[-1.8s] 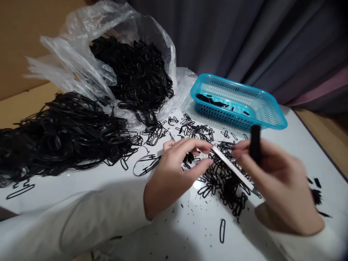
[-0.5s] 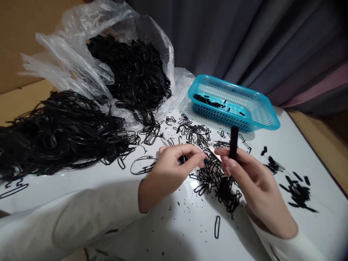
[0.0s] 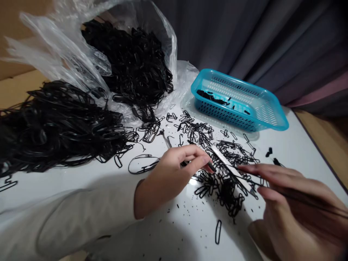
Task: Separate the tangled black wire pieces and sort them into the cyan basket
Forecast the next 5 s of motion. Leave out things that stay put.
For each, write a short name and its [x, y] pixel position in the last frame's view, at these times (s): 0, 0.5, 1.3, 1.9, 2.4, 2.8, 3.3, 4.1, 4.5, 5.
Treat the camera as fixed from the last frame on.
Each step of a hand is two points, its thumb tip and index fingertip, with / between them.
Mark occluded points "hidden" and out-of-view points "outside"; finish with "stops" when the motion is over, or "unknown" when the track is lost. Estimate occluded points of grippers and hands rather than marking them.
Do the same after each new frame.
black tweezers: [291, 194] [282, 208] [279, 201] [236, 168] [285, 188] [286, 190] [283, 195] [285, 229] [280, 198] [251, 172]
small black wire piece: [211, 167] [214, 174] [212, 176] [215, 179] [215, 172] [214, 173] [213, 174] stops
left hand: [209, 157]/[213, 169] [212, 163]/[216, 177] [211, 165]/[212, 179] [215, 169]/[216, 182] [213, 162]/[215, 174] [214, 162]/[214, 175] [213, 162]/[212, 177] stops
right hand: [256, 185]/[266, 179] [249, 199]/[256, 190] [240, 191]/[248, 187] [238, 161]/[229, 167] [263, 180]/[261, 182] [255, 182]/[256, 182] [253, 185]/[254, 186] [241, 209]/[245, 201] [255, 190]/[254, 189] [241, 171]/[236, 173]

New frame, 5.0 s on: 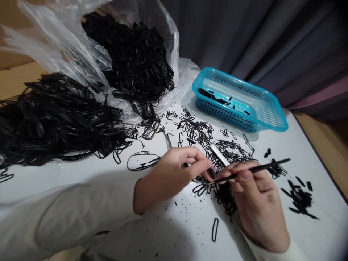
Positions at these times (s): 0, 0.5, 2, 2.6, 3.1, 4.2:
black tweezers: [250, 171] [248, 181] [245, 164] [289, 110] [274, 107] [277, 153]
small black wire piece: [212, 173] [213, 172] [212, 163] [259, 110] hidden hidden
left hand: [214, 162]/[211, 175] [211, 162]/[210, 174] [211, 155]/[213, 166] [192, 138]/[196, 140] [195, 138]/[193, 142] [213, 156]/[217, 160]
right hand: [240, 170]/[235, 172] [221, 186]/[220, 176] [231, 172]/[225, 175] [260, 117]/[258, 120] [260, 110]/[262, 122] [262, 163]/[252, 155]

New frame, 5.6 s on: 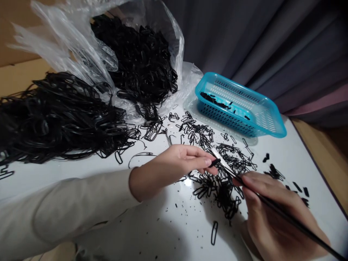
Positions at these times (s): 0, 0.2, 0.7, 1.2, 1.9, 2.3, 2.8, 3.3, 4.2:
black tweezers: [277, 210] [274, 210] [265, 221] [257, 238] [265, 216] [264, 221] [260, 220] [249, 226] [243, 172]
small black wire piece: [215, 162] [215, 162] [215, 165] [215, 168] [216, 166] [216, 166] [215, 166] [214, 168] [217, 169]
left hand: [216, 161]/[216, 162] [216, 163]/[217, 164] [216, 165]/[218, 168] [218, 169]/[220, 174] [218, 167]/[216, 168] [218, 167]/[217, 169] [217, 165]/[218, 169] [215, 167]/[217, 173] [216, 170]/[217, 172]
right hand: [244, 188]/[247, 184] [244, 188]/[244, 184] [242, 197]/[230, 189] [239, 205]/[227, 195] [240, 194]/[237, 195] [244, 200]/[236, 197] [239, 203]/[230, 197] [240, 202]/[230, 192] [239, 170]/[236, 171]

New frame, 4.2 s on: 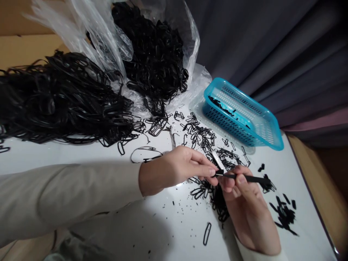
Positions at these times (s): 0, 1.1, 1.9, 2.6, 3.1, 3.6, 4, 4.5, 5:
black tweezers: [243, 178] [274, 203] [244, 178] [283, 197] [275, 203] [257, 183] [245, 178] [283, 185] [263, 178]
small black wire piece: [219, 172] [218, 170] [219, 170] [220, 170] [220, 170] [220, 170] [220, 170] [221, 170] [232, 167]
left hand: [219, 172]/[220, 174] [221, 170]/[218, 174] [222, 171]/[221, 172] [222, 170]/[221, 174] [222, 170]/[220, 174] [221, 171]/[220, 174] [222, 173]/[220, 175] [222, 169]/[222, 173] [219, 161]/[218, 175]
right hand: [240, 175]/[237, 175] [246, 190]/[248, 187] [241, 175]/[237, 175] [260, 186]/[262, 183] [249, 191]/[253, 188] [247, 178]/[244, 178] [240, 173]/[237, 174] [272, 180]/[265, 187] [235, 172]/[236, 170]

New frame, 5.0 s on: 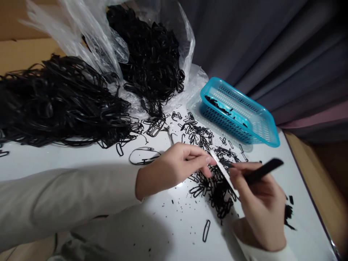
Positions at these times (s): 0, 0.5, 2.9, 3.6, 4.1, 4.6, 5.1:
black tweezers: [258, 174] [270, 121] [253, 190] [257, 173] [292, 219] [291, 224] [292, 227]
small black wire piece: hidden hidden [222, 191] [222, 179] [218, 170] stops
left hand: [215, 159]/[215, 173] [194, 127]/[201, 134] [223, 190]/[224, 184] [222, 180]/[224, 179] [217, 172]/[221, 173] stops
right hand: [231, 169]/[232, 168] [254, 124]/[253, 122] [227, 195]/[220, 193] [247, 176]/[234, 170] [272, 216]/[267, 194] [274, 228]/[265, 199] [273, 228]/[268, 200]

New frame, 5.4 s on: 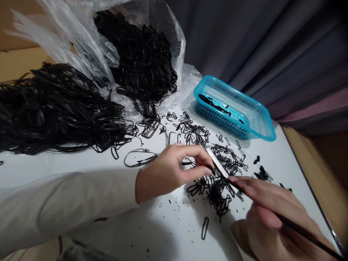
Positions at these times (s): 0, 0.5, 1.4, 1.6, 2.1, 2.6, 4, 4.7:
black tweezers: [278, 216] [249, 173] [281, 196] [282, 196] [282, 193] [250, 173] [284, 207] [278, 185]
small black wire piece: [210, 169] [213, 174] [212, 173] [212, 173] [212, 174] [212, 176] [212, 173] [212, 176]
left hand: [210, 171]/[212, 171] [213, 175]/[219, 177] [214, 177]/[213, 176] [213, 177]/[211, 176] [211, 177]/[206, 178] [212, 178]/[213, 180] [215, 179]/[209, 176] [215, 183]/[209, 181]
right hand: [256, 211]/[251, 195] [255, 167]/[242, 170] [271, 191]/[257, 183] [268, 188]/[255, 181] [268, 186]/[256, 182] [254, 167]/[240, 172] [272, 203]/[260, 192] [269, 180]/[253, 180]

